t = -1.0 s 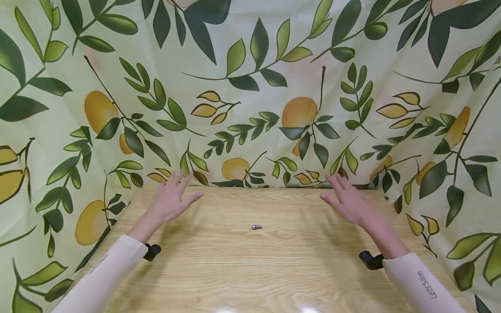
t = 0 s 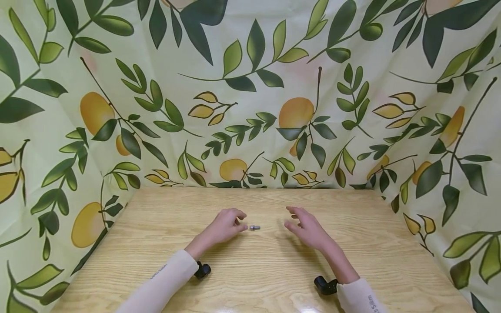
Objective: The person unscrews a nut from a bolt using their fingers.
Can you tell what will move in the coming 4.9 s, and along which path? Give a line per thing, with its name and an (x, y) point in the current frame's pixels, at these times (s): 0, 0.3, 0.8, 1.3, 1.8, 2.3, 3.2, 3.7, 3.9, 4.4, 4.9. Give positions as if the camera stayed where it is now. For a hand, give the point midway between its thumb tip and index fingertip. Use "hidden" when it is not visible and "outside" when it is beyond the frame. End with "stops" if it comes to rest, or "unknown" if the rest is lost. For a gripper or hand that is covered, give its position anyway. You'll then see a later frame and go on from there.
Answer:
silver metal bolt: (255, 228) (255, 228) (257, 228) (260, 221) (264, 216) (264, 218) (267, 213) stops
small silver nut: (254, 228) (254, 228) (255, 228) (258, 221) (265, 216) (265, 218) (266, 212) stops
left hand: (248, 224) (254, 227) (256, 232) (261, 226) (267, 220) (268, 222) (267, 216) stops
right hand: (289, 217) (283, 221) (278, 222) (274, 216) (270, 212) (268, 219) (268, 215) stops

